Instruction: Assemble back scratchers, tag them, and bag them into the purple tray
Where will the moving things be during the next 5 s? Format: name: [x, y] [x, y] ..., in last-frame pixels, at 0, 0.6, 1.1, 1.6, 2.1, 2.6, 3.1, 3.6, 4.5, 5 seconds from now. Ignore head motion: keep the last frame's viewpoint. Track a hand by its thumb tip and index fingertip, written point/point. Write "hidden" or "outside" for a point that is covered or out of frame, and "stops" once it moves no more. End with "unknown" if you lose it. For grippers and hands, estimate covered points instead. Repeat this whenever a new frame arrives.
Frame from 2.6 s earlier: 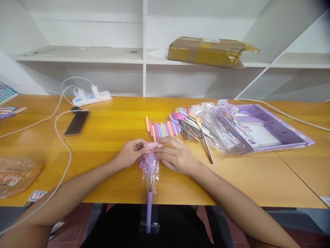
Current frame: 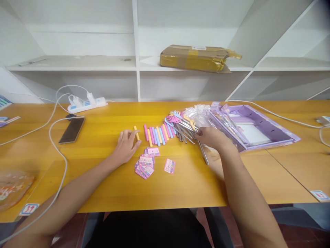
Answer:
yellow-orange handle grip: [137, 134] [139, 140] [142, 145] [142, 145] [143, 147] [145, 151] [144, 150] [146, 155] hidden hidden
telescopic metal rod with yellow-orange claw: [200, 143] [194, 127] [176, 135] [177, 134] [176, 135] [170, 142] [165, 145] [162, 151] [156, 155] [170, 153]
left hand: [140, 142]/[140, 133] [134, 143]/[135, 145] [138, 148]/[140, 146] [137, 148]/[141, 147] [139, 150]/[141, 152] [143, 154]/[147, 156] [141, 151]/[143, 153] [144, 158]/[150, 156] [134, 157]/[138, 158] [103, 157]/[107, 156]
right hand: [196, 135]/[199, 138] [201, 116]/[199, 123] [185, 126]/[182, 132] [186, 126]/[181, 132] [183, 128]/[177, 134] [171, 138]/[160, 141] [182, 128]/[173, 134] [170, 137]/[163, 141] [174, 152]/[166, 153] [237, 153]/[227, 150]

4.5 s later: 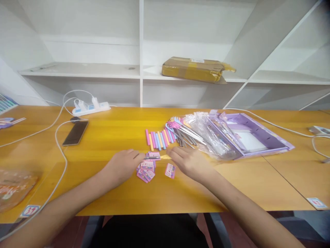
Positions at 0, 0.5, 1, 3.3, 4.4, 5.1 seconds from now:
yellow-orange handle grip: hidden hidden [109, 159] [91, 153] hidden hidden
telescopic metal rod with yellow-orange claw: [159, 158] [171, 157] [178, 153] [178, 154] [159, 162] [177, 153]
left hand: [136, 160]/[140, 161] [106, 159]/[110, 159] [110, 163]/[113, 159] [96, 150]/[90, 155] [146, 166]/[146, 165] [90, 152]/[88, 156]
right hand: [176, 156]/[168, 157] [235, 159]/[225, 155] [240, 150]/[237, 150] [266, 159]/[259, 151] [173, 164]/[169, 163] [260, 161]/[248, 150]

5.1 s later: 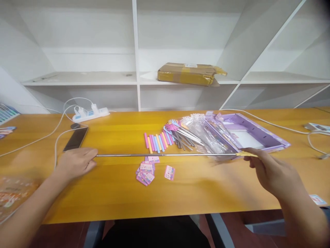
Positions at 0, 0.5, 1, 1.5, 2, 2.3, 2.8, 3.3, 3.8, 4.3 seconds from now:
yellow-orange handle grip: hidden [97, 154] [130, 159] [143, 156] [134, 152] [135, 153] [135, 151] [137, 153] [137, 155] [140, 156]
telescopic metal rod with yellow-orange claw: [174, 155] [178, 152] [175, 150] [160, 149] [148, 144] [149, 146] [148, 140] [150, 144] [150, 148] [151, 147]
clear plastic sleeve bag: hidden hidden hidden hidden hidden hidden hidden hidden [201, 130] [187, 132]
left hand: [90, 157]/[88, 161] [99, 155]/[98, 155] [128, 161]/[130, 161] [145, 158]/[143, 161] [135, 153]/[136, 153] [137, 155]/[137, 156] [135, 153]/[139, 148] [137, 155]/[141, 150] [137, 156]/[142, 151] [141, 160]/[145, 163]
right hand: [255, 159]/[243, 149] [255, 156]/[251, 156] [208, 150]/[208, 153] [171, 147]/[176, 151] [204, 136]/[213, 134] [211, 134]/[212, 135] [210, 128]/[209, 128] [213, 129]/[212, 129] [204, 132]/[205, 131] [185, 133]/[182, 132]

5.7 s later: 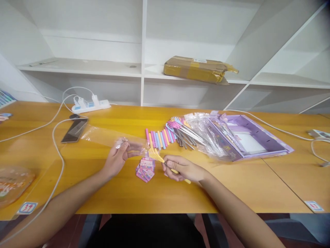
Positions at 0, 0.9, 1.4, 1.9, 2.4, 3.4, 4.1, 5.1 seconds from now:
yellow-orange handle grip: [181, 177] [178, 174] [172, 170] [166, 167] [160, 164] [140, 161] [138, 153] [146, 164]
telescopic metal rod with yellow-orange claw: [161, 159] [158, 160] [152, 163] [151, 157] [144, 154] [123, 143] [124, 135] [130, 143]
clear plastic sleeve bag: [113, 140] [131, 147] [133, 151] [128, 146] [137, 150] [126, 144] [128, 141] [132, 146]
left hand: [129, 142]/[129, 146] [137, 148]/[132, 148] [148, 164]/[151, 158] [138, 148]/[141, 151] [142, 153]/[144, 154] [154, 173]/[156, 174] [145, 156]/[147, 155] [152, 170]/[153, 169]
right hand: [167, 163]/[165, 171] [163, 161]/[160, 169] [156, 163]/[151, 160] [160, 164]/[163, 171] [156, 166]/[153, 163] [149, 178]/[153, 167] [159, 171]/[155, 171] [155, 165]/[159, 170]

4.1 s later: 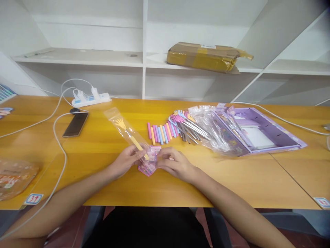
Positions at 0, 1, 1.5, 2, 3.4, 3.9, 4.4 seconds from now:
yellow-orange handle grip: [139, 147] [148, 158] [149, 159] [151, 193] [145, 212] stops
telescopic metal rod with yellow-orange claw: [125, 130] [130, 137] [133, 137] [158, 159] [147, 176] [151, 175] [151, 175]
clear plastic sleeve bag: [129, 136] [133, 140] [136, 142] [155, 170] [147, 191] stops
left hand: [146, 151]/[148, 149] [154, 165]/[155, 164] [155, 168]/[154, 167] [151, 207]/[156, 206] [147, 145]/[150, 150] [155, 155]/[159, 152] [155, 155]/[159, 155]
right hand: [160, 166]/[156, 166] [157, 159]/[161, 164] [158, 157]/[164, 167] [159, 162]/[158, 164] [160, 156]/[163, 155] [163, 148]/[165, 144] [163, 148]/[164, 146]

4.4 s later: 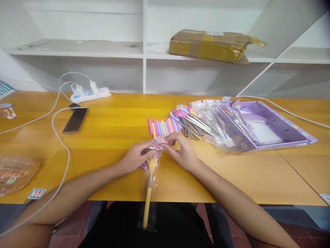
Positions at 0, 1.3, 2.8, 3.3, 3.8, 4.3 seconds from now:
telescopic metal rod with yellow-orange claw: [152, 172] [149, 171] [149, 172] [147, 170] [175, 114] [237, 115]
clear plastic sleeve bag: [150, 186] [148, 185] [148, 187] [148, 185] [177, 117] [238, 117]
pink tag card: [159, 143] [155, 145] [153, 145] [147, 142] [159, 100] [229, 101]
left hand: [156, 151]/[160, 151] [152, 149]/[154, 135] [150, 147]/[152, 145] [151, 157]/[152, 144] [140, 136]/[136, 134] [138, 139]/[137, 137]
right hand: [164, 144]/[165, 142] [166, 145]/[159, 142] [166, 156]/[153, 154] [160, 168]/[161, 168] [186, 128]/[186, 122] [244, 124]/[241, 121]

